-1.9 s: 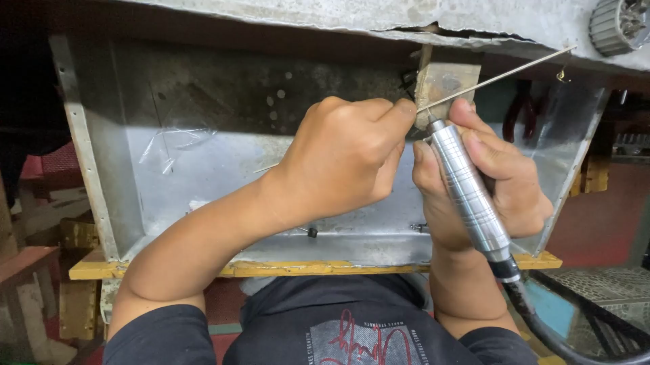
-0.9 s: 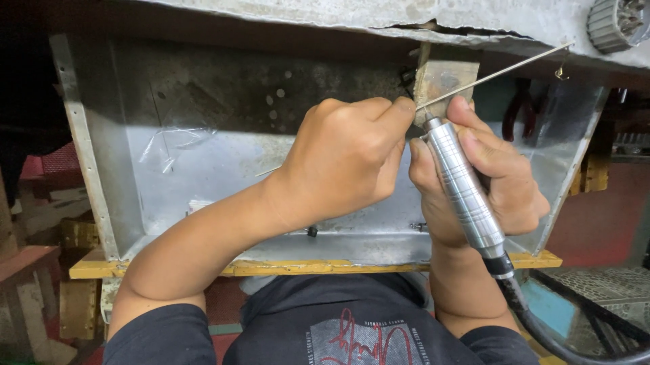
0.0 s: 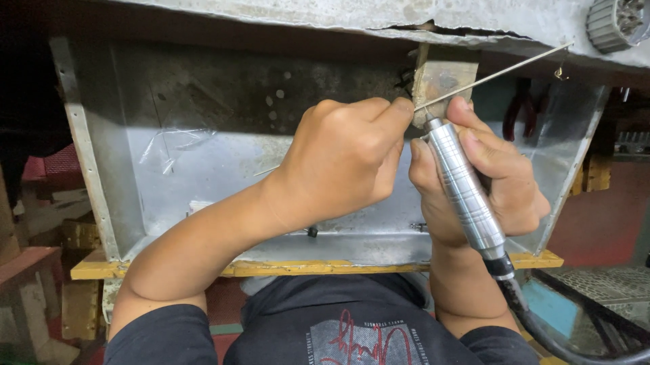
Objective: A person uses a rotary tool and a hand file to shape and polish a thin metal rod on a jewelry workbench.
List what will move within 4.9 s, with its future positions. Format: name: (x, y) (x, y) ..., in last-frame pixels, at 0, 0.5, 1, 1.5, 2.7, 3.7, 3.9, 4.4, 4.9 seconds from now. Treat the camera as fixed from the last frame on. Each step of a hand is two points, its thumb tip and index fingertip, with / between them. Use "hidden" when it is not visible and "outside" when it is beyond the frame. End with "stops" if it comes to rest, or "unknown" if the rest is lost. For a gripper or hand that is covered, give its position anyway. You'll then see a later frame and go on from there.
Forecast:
left hand: (383, 131)/(388, 134) (382, 132)/(392, 126) (383, 131)/(381, 139) (384, 133)/(389, 133) (386, 134)/(394, 127) (381, 133)/(380, 144) (384, 134)/(385, 140) (385, 133)/(395, 126) (382, 132)/(389, 134)

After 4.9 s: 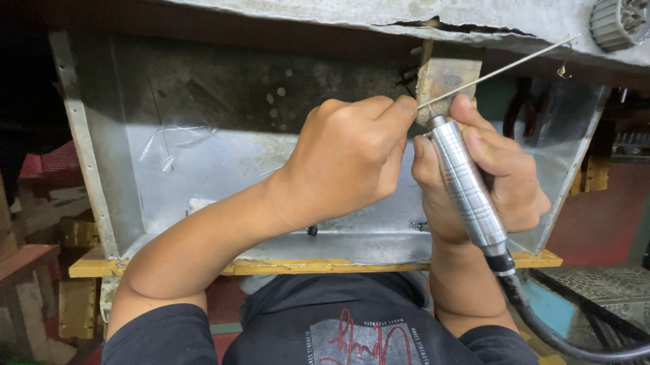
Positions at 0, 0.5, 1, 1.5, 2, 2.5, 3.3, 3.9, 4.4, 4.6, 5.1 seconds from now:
left hand: (385, 129)/(392, 131) (387, 130)/(395, 127) (408, 114)/(402, 139) (402, 118)/(374, 143) (391, 126)/(383, 139) (387, 128)/(403, 121) (386, 129)/(391, 137) (385, 131)/(407, 112) (386, 130)/(394, 135) (385, 130)/(393, 135) (385, 132)/(406, 117)
right hand: (422, 132)/(472, 143) (420, 133)/(470, 144) (423, 149)/(475, 146) (422, 150)/(471, 143) (422, 144)/(470, 143) (425, 124)/(469, 147) (430, 131)/(471, 146) (422, 128)/(471, 144) (428, 132)/(470, 146) (424, 134)/(471, 144) (420, 131)/(465, 145)

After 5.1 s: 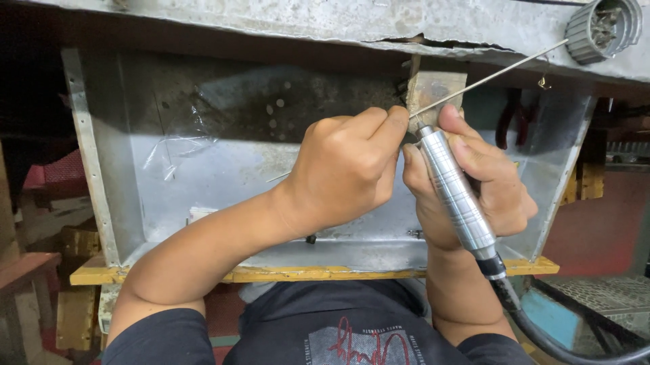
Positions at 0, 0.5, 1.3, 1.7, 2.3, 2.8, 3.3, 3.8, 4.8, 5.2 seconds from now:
thin flat metal strip: (417, 113) (417, 113) (409, 114) (409, 112) (427, 101) (433, 174) (443, 173) (419, 153) (441, 171) (444, 171)
silver rotary tool handpiece: (458, 193) (458, 192) (463, 191) (512, 213) (512, 161) (476, 188) (476, 191) (480, 203) (476, 206) (477, 207)
left hand: (378, 139)/(397, 125) (380, 138)/(396, 127) (390, 124)/(361, 153) (390, 123)/(354, 154) (392, 127)/(421, 95) (416, 195)/(437, 168) (423, 194)/(441, 185) (413, 171)/(422, 145) (423, 186)/(437, 175) (427, 187)/(436, 175)
right hand: (410, 139)/(453, 151) (407, 141)/(455, 150) (412, 153)/(461, 151) (493, 186)/(514, 169) (474, 106)/(477, 149) (448, 151)/(439, 168) (439, 154)/(445, 166) (463, 174)/(463, 173) (469, 192)/(459, 173) (468, 192)/(459, 174)

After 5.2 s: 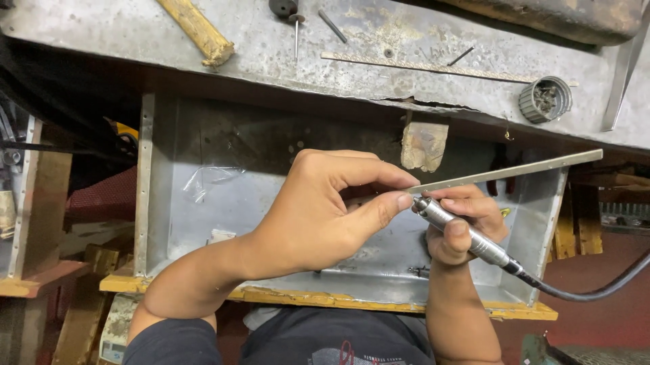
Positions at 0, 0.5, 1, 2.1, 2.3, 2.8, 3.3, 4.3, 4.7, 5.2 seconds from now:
thin flat metal strip: (426, 188) (422, 179) (416, 173) (405, 158) (405, 156) (405, 151) (406, 152) stops
silver rotary tool handpiece: (463, 233) (489, 234) outside (544, 226) (483, 222) (440, 217) (439, 217) (443, 216) stops
left hand: (414, 198)/(420, 191) (415, 185)/(404, 191) (407, 185)/(394, 194) (396, 163)/(399, 172) (395, 162)/(394, 179) (391, 161)/(375, 178) (390, 163)/(380, 178) (382, 169)/(392, 167) (383, 168)/(396, 161) (383, 166)/(389, 171)
right hand: (455, 219)/(448, 206) (479, 224)/(480, 204) (633, 92)/(634, 115) (513, 190)/(539, 184) (444, 195)/(476, 186) (406, 193)/(438, 181) (408, 190)/(438, 183) (407, 186)/(439, 182) (403, 178)/(440, 185) (406, 187)/(441, 183)

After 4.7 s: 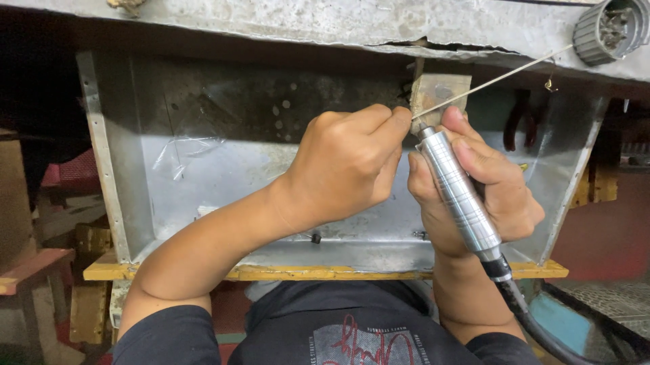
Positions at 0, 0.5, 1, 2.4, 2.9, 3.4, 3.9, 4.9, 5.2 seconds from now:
left hand: (385, 134)/(402, 124) (385, 132)/(393, 138) (384, 131)/(402, 125) (383, 135)/(399, 131) (386, 132)/(390, 141) (382, 131)/(400, 128) stops
right hand: (411, 147)/(458, 154) (414, 159)/(460, 152) (412, 150)/(458, 152) (413, 148)/(456, 151) (418, 159)/(460, 153) (412, 143)/(458, 151) stops

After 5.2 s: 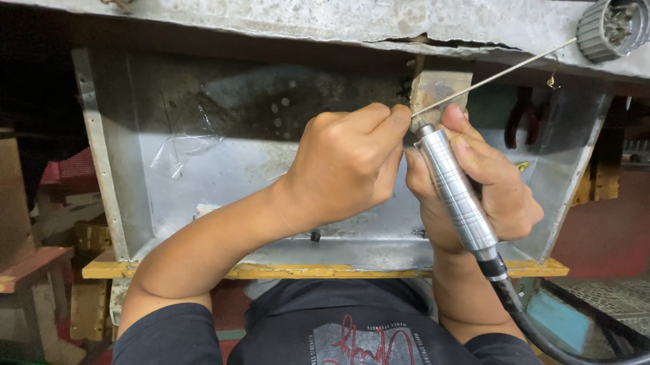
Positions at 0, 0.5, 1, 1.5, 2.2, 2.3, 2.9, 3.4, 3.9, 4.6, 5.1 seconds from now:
left hand: (384, 131)/(402, 124) (386, 130)/(388, 140) (387, 130)/(401, 124) (386, 128)/(406, 118) (387, 129)/(387, 141) (384, 129)/(387, 141) (388, 130)/(390, 140) (385, 128)/(388, 140) (385, 130)/(404, 119) (406, 119)/(398, 142) (397, 132)/(380, 153)
right hand: (414, 141)/(457, 152) (415, 148)/(459, 150) (418, 139)/(460, 150) (416, 136)/(461, 150) (421, 140)/(460, 152) (420, 140)/(458, 152) (419, 144)/(460, 153) (419, 146)/(463, 153) (418, 135)/(460, 153) (422, 166)/(469, 154) (419, 162)/(464, 152)

